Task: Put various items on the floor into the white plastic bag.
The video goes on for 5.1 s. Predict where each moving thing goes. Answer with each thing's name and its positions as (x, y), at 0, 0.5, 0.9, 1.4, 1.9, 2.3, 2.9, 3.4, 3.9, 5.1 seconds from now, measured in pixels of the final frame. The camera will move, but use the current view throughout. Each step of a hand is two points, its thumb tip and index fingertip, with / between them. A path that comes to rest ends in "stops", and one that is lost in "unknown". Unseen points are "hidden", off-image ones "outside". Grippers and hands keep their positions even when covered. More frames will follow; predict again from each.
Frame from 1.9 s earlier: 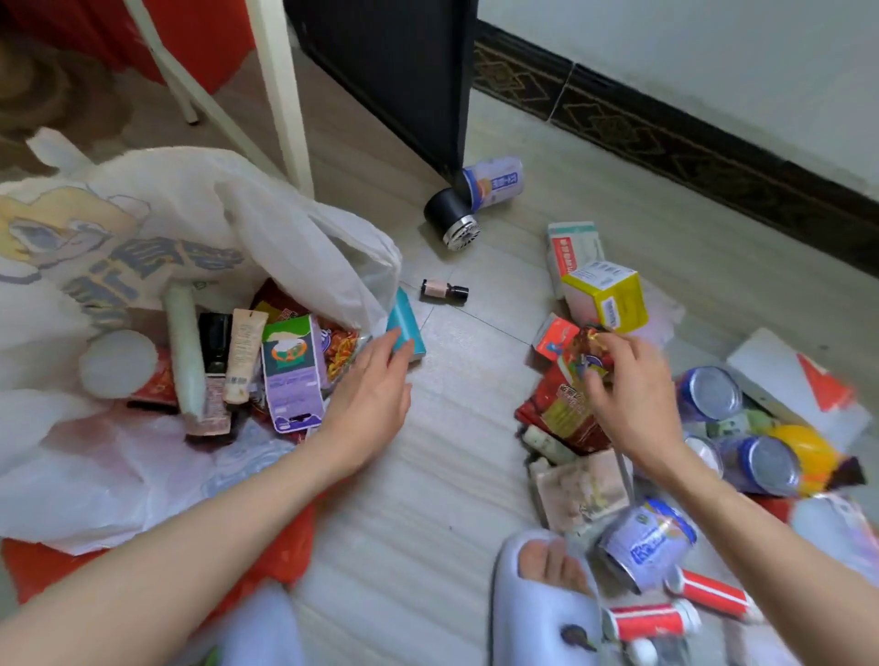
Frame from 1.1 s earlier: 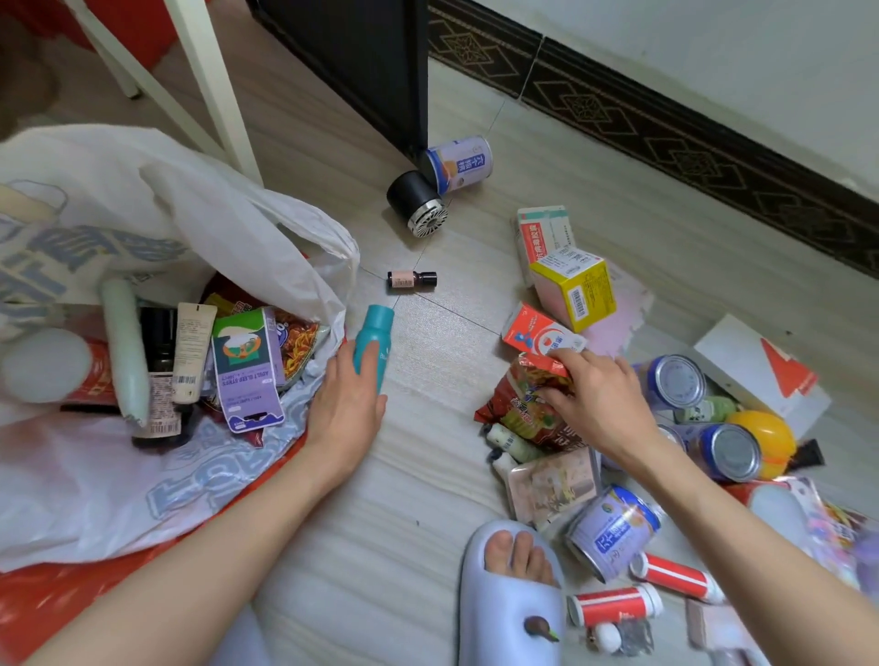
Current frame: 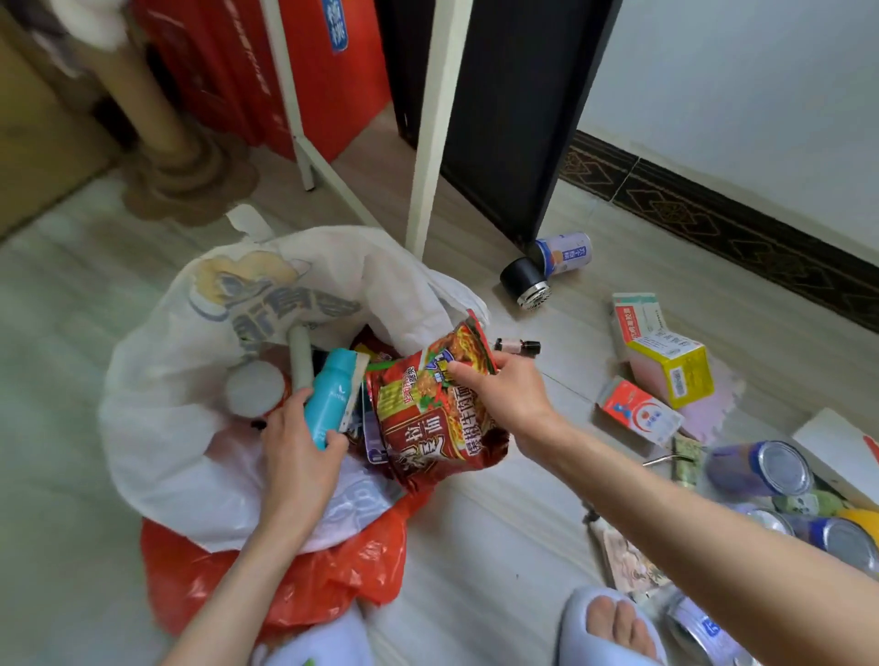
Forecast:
teal bottle: (331, 395) (309, 348) stops
red instant noodle packet: (433, 405) (387, 363) (397, 360) stops
small pale green tube: (620, 500) (620, 500) (620, 500) (620, 500) (630, 508) (614, 472) (293, 477) (237, 480) hidden hidden
purple drink can: (787, 520) (787, 520) (787, 520) (787, 520) (789, 511) (807, 516) (390, 467) (321, 477) (338, 479) (338, 479)
flat pink illustrated package: (629, 560) (629, 560) (629, 560) (629, 560) (629, 560) (629, 560) (629, 560) hidden hidden (625, 525)
left hand: (330, 436)/(310, 390) (328, 386)/(305, 364) (344, 397)/(310, 361) (542, 517)/(547, 472) (593, 502)/(602, 498) (584, 473)/(585, 457) (292, 486)/(286, 460) (241, 488)/(248, 477) (322, 497)/(324, 455) (514, 387)/(518, 370)
right hand: (442, 364)/(451, 371) (411, 354)/(415, 350) (427, 359)/(431, 354) (713, 511)/(706, 491) (733, 552)/(744, 496) (735, 531)/(758, 474) (384, 488)/(389, 417) (322, 499)/(318, 428) (423, 504)/(416, 441) (642, 497)/(637, 495)

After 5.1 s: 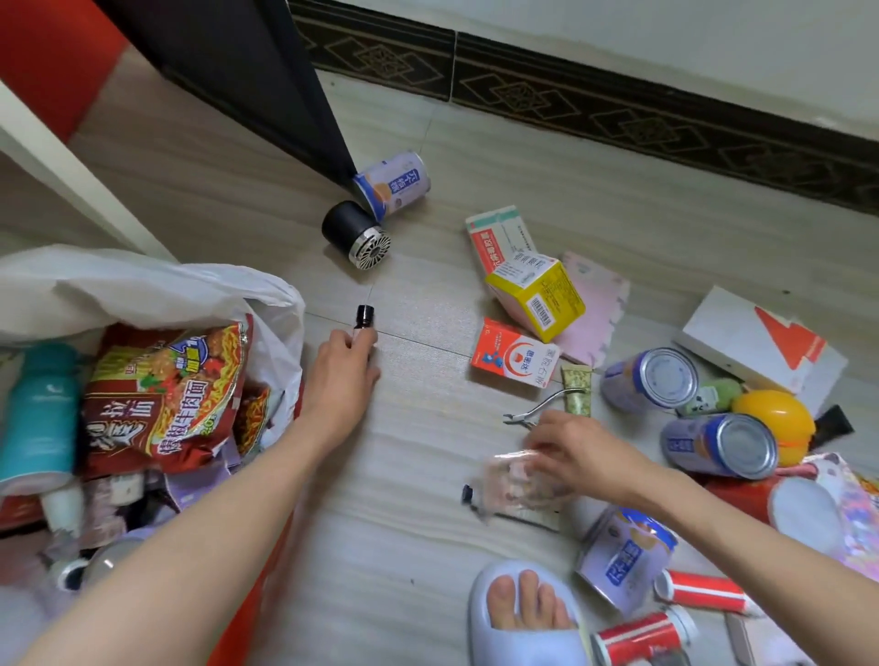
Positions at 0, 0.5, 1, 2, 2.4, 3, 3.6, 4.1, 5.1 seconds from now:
small dark bottle with pink label: (363, 324) (348, 345) (322, 381) (147, 418) (70, 434) stops
flat pink illustrated package: (525, 483) (489, 425) (404, 386) (140, 384) stops
white cream tube with black cap: (515, 512) (515, 512) (515, 512) (515, 512) (515, 512) (525, 505) (441, 473) outside outside
purple drink can: (625, 556) (625, 556) hidden hidden hidden (600, 543) (537, 481) (199, 494) (22, 550)
left hand: (369, 368)/(370, 345) (368, 356)/(335, 353) (306, 394)/(308, 365) (85, 459)/(72, 399) (373, 506)/(392, 452) (485, 507)/(478, 498) (438, 440)/(439, 413) outside outside
right hand: (527, 457)/(524, 453) (500, 406)/(495, 416) (429, 375)/(411, 380) (167, 405)/(168, 354) (581, 506)/(580, 461) (601, 513)/(624, 508) (527, 476)/(553, 415) (111, 530)/(148, 415) outside

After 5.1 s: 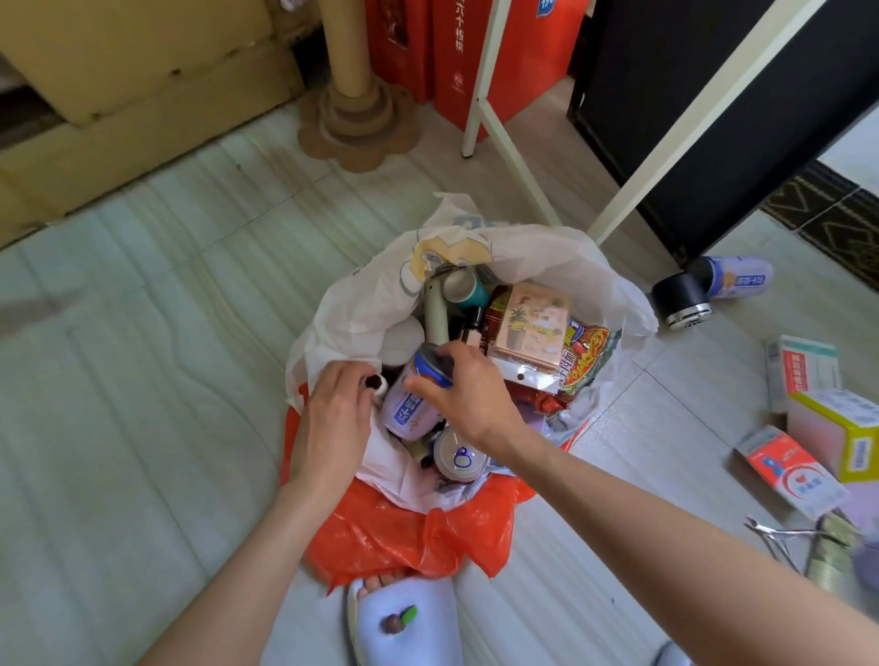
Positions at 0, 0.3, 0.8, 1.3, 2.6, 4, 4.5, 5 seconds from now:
white cream tube with black cap: (375, 386) hidden hidden hidden hidden (380, 404) stops
purple drink can: (418, 393) (399, 444) hidden hidden hidden (395, 452) stops
purple drink can: outside outside outside outside outside (388, 275) (399, 281) (401, 297)
purple drink can: outside outside outside outside outside (497, 276) (470, 285) (475, 293)
left hand: (361, 395)/(371, 376) (378, 410)/(382, 400) (542, 492)/(520, 402) outside outside (406, 297)/(379, 240) (412, 294)/(395, 256) (432, 306)/(418, 266)
right hand: (406, 379)/(433, 355) (427, 422)/(429, 411) (633, 446)/(650, 359) outside outside (494, 296)/(510, 234) (466, 297)/(474, 247) (482, 305)/(485, 250)

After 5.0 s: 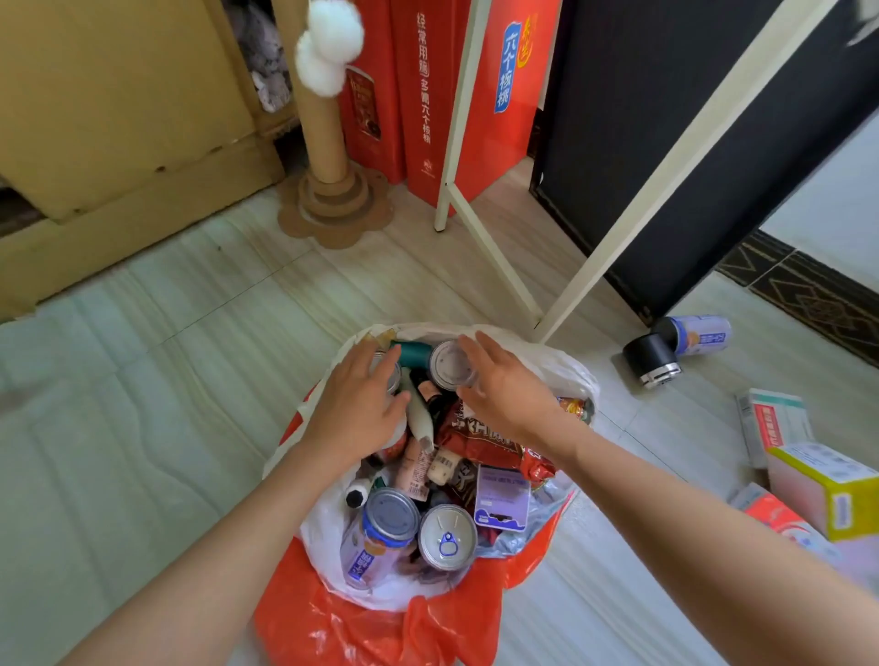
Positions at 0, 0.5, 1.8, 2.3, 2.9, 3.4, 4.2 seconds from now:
small red and white box: (783, 522) (783, 522) (781, 544) (743, 489) (425, 431) (396, 458) (396, 458)
yellow and white box: (827, 488) (827, 488) (826, 491) (834, 477) (503, 425) (467, 464) (492, 468)
left hand: (410, 387)/(395, 344) (697, 431)/(729, 342) (774, 541)/(749, 489) (757, 467)/(745, 430) (431, 389)/(421, 379) (365, 424)/(350, 403) (283, 410)/(285, 409)
right hand: (459, 381)/(459, 327) (781, 468)/(790, 378) (836, 516)/(878, 478) (852, 500)/outside (525, 390)/(524, 373) (457, 473)/(480, 422) (423, 513)/(406, 453)

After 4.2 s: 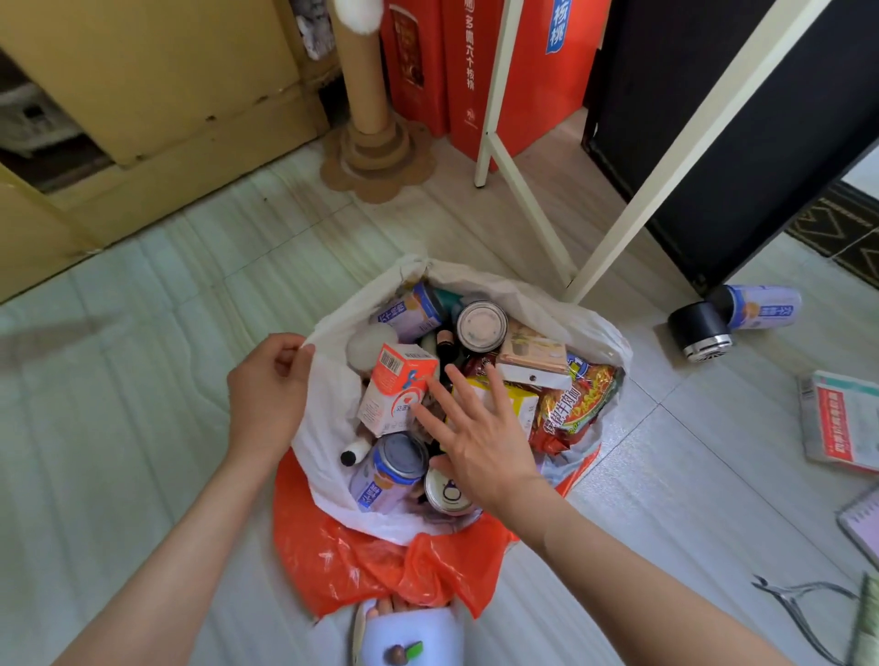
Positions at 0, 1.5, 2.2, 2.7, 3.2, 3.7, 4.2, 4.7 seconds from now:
black cylinder with silver grille: (699, 331) (714, 336) (552, 325) (438, 333) stops
white medicine box with red and teal bands: (842, 422) (826, 406) (652, 373) (515, 353) (531, 355) stops
purple drink can: (760, 306) (760, 306) (760, 306) (760, 306) (760, 306) (772, 306) (757, 323) (747, 379)
pink spiral notebook: (864, 526) (864, 526) (864, 526) (864, 526) (864, 526) (851, 529) (822, 523) (830, 496)
white plastic bag: (453, 398) (418, 390) stops
left hand: (303, 344)/(306, 344) (720, 357)/(722, 311) (580, 331)/(551, 286) (458, 334)/(446, 307) (643, 366)/(654, 330) (763, 336)/(788, 304) (762, 347)/(778, 305) (768, 383)/(762, 347)
right hand: (433, 457)/(422, 399) (816, 422)/(860, 413) (675, 418)/(672, 365) (518, 378)/(524, 348) (748, 414)/(758, 380) outside (868, 496)/outside outside

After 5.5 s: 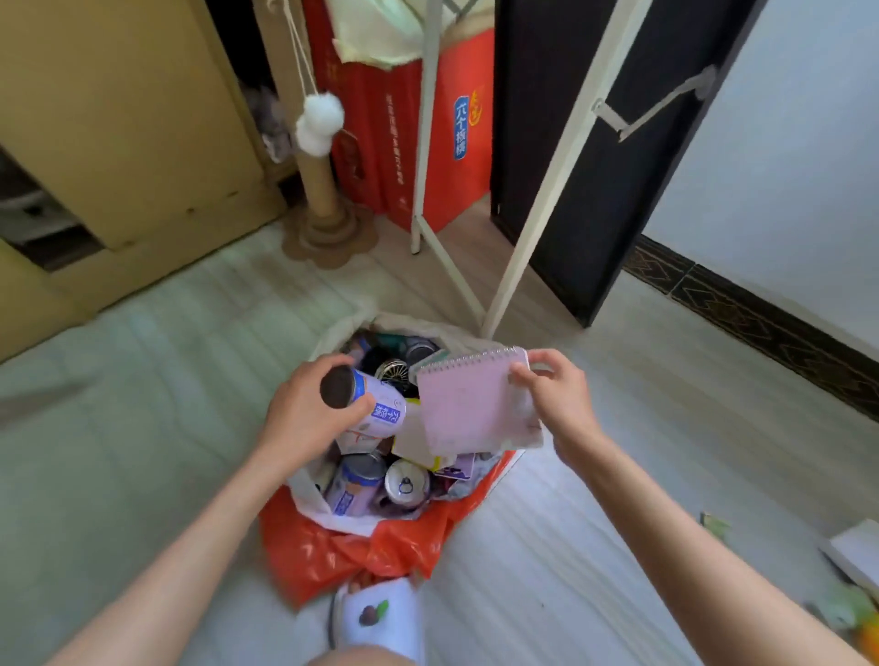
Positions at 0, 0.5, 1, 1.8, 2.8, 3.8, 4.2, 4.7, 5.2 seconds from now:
purple drink can: (364, 400) (313, 424) (311, 476) stops
pink spiral notebook: (477, 401) (407, 398) (352, 414) (328, 427) stops
metal cuticle nippers: (662, 543) (662, 543) (662, 543) (662, 543) (662, 543) (649, 491) (466, 373) (368, 380) (350, 389)
red canister with white lid: hidden hidden hidden hidden outside (835, 607) (573, 431) (430, 351) (360, 350)
left hand: (376, 403)/(357, 363) (323, 431)/(294, 405) (277, 438)/(258, 423) (319, 455)/(310, 437) (678, 598)/(669, 537) (651, 461)/(644, 455) (452, 360)/(453, 355) (352, 377)/(346, 380) (307, 375)/(305, 376)
right hand: (514, 364)/(512, 362) (436, 408)/(438, 407) (371, 411)/(378, 410) (386, 434)/(391, 401) outside (818, 609)/(844, 554) (559, 440)/(583, 370) (422, 343)/(467, 315) (352, 350)/(394, 319)

